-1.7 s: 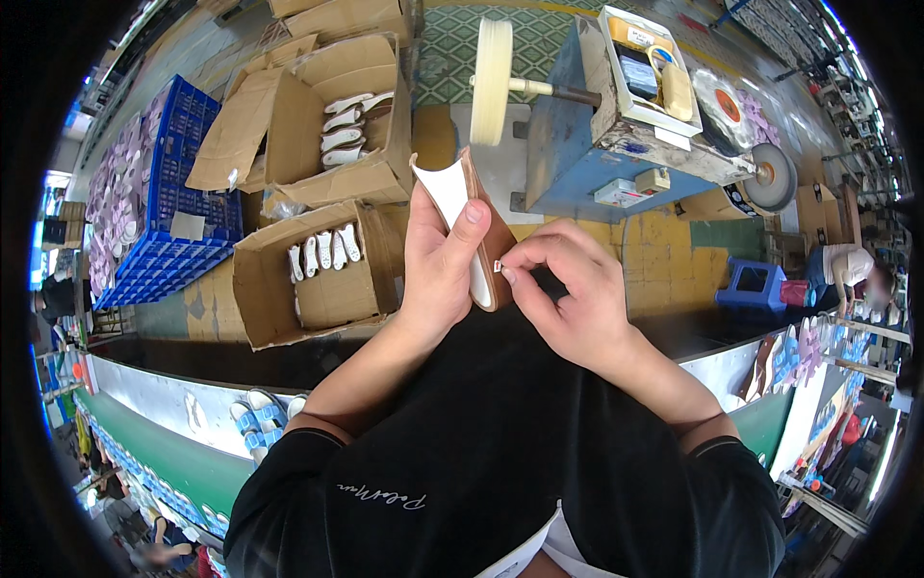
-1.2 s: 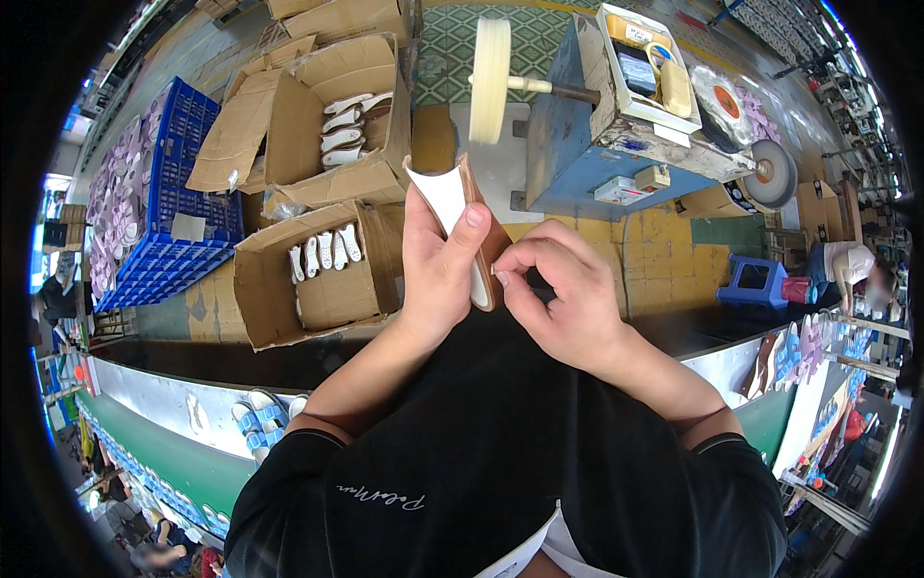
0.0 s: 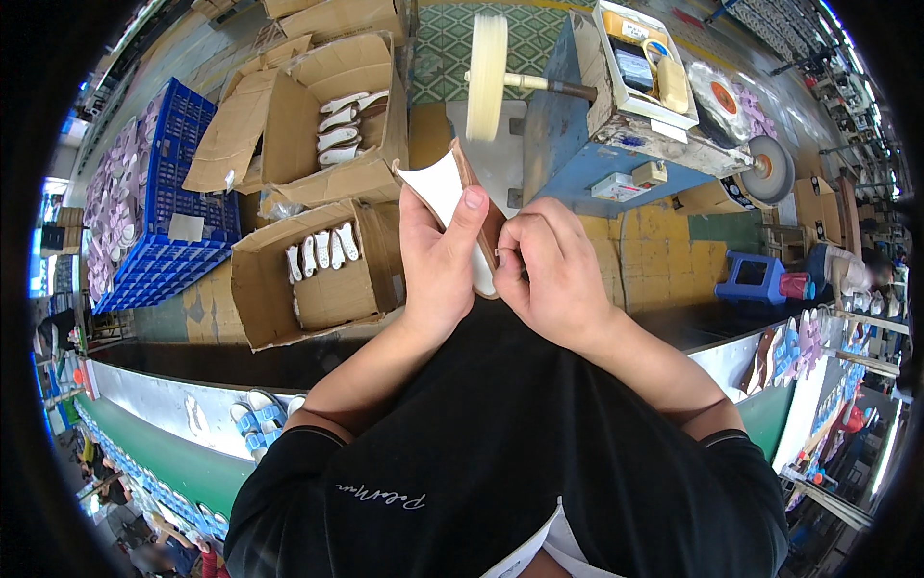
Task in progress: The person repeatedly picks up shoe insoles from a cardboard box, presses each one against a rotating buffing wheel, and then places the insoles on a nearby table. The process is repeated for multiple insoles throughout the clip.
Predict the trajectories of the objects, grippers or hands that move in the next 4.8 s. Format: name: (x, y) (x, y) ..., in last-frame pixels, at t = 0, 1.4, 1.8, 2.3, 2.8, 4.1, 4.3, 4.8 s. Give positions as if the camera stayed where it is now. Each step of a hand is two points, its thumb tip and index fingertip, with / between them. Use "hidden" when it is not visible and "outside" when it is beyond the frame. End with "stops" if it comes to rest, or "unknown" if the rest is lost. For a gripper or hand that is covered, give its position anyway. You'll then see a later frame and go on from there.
brown wedge insole with white top: (456, 210) (465, 209) (466, 208) (468, 209) (471, 213) (483, 210) (472, 207) (452, 202)
left hand: (468, 185)/(453, 166) (466, 186)/(459, 196) (466, 188)/(459, 193) (469, 193)/(460, 193) (465, 191)/(460, 192) (449, 185)/(486, 178) (412, 187)/(476, 180) (407, 179)/(442, 178)
right hand: (504, 252)/(511, 242) (512, 227)/(519, 219) (519, 225)/(522, 219) (510, 225)/(523, 220) (515, 211)/(529, 183) (487, 272)/(503, 192) (481, 273)/(490, 193) (462, 247)/(468, 193)

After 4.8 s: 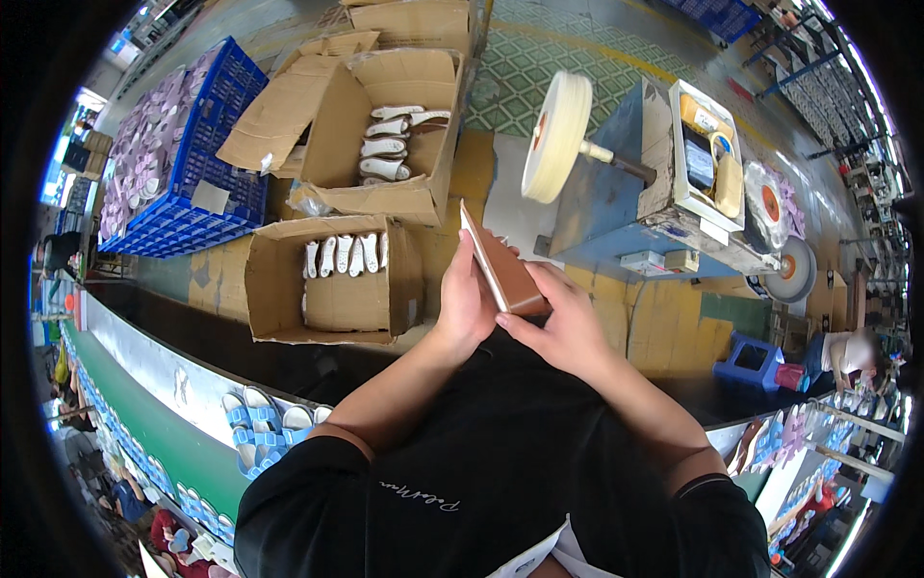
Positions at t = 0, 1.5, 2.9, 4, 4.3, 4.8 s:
brown wedge insole with white top: (501, 267) (528, 221) (548, 307) (517, 218) (508, 214) (505, 204)
left hand: (459, 230)/(494, 237) (511, 206)/(534, 214) (484, 235)/(540, 227) (524, 217)/(507, 205) (515, 213)/(493, 200) (509, 207)/(486, 193)
right hand: (503, 317)/(520, 264) (519, 228)/(531, 233) (546, 379)/(563, 317) (538, 236)/(541, 226) (529, 232)/(527, 225) (525, 225)/(519, 222)

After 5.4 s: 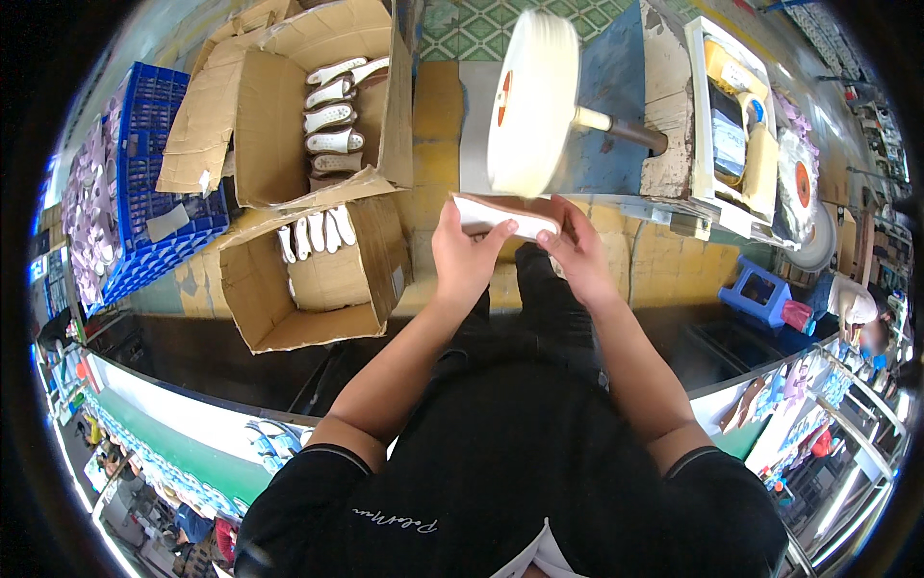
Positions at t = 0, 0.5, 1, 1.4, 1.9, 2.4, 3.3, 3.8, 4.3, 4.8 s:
brown wedge insole with white top: (505, 218) (556, 348) (565, 428) (564, 424) (562, 406) (559, 410) (503, 364) (586, 285) (735, 128) (736, 125)
left hand: (514, 221)/(483, 206) (548, 354)/(505, 332) (554, 437)/(507, 427) (558, 440)/(514, 431) (549, 420)/(502, 390) (549, 421)/(487, 387) (450, 352)/(549, 346) (537, 355)/(559, 290) (516, 316)/(515, 281) (539, 304)/(534, 283)
right hand: (540, 231)/(551, 200) (574, 367)/(604, 316) (590, 438)/(629, 421) (587, 442)/(632, 401) (584, 428)/(628, 400) (582, 429)/(624, 410) (596, 423)/(623, 403) (561, 348)/(611, 290) (702, 149)/(749, 156) (649, 417)/(674, 424)

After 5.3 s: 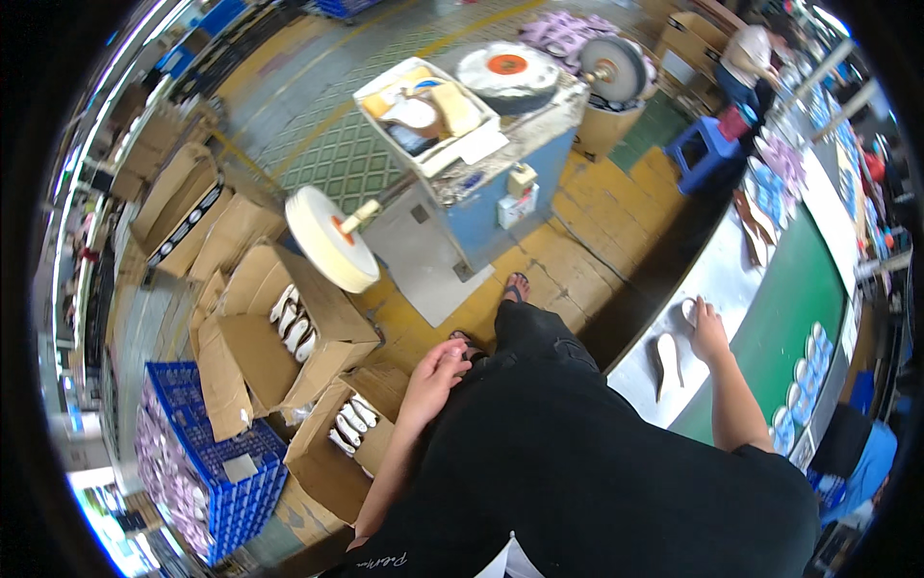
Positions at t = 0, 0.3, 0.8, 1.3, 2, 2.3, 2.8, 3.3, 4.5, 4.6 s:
brown wedge insole with white top: (694, 314) (665, 262) (430, 315) (416, 316) (609, 262) (709, 322) (702, 328) (702, 328) (709, 311) (707, 309)
left hand: (453, 348)/(460, 341) (453, 339)/(465, 332) (385, 311)/(428, 283) (379, 319)/(415, 287) (455, 324)/(470, 298) (435, 322)/(454, 305) (455, 315)/(470, 304) (443, 322)/(459, 312) (456, 321)/(472, 315) (457, 321)/(472, 315)
right hand: (697, 331)/(699, 299) (674, 285)/(657, 259) (469, 299)/(433, 272) (476, 325)/(469, 303) (602, 295)/(623, 262) (696, 326)/(711, 335) (658, 368)/(683, 343) (660, 372)/(676, 341) (696, 322)/(731, 314) (690, 318)/(726, 313)

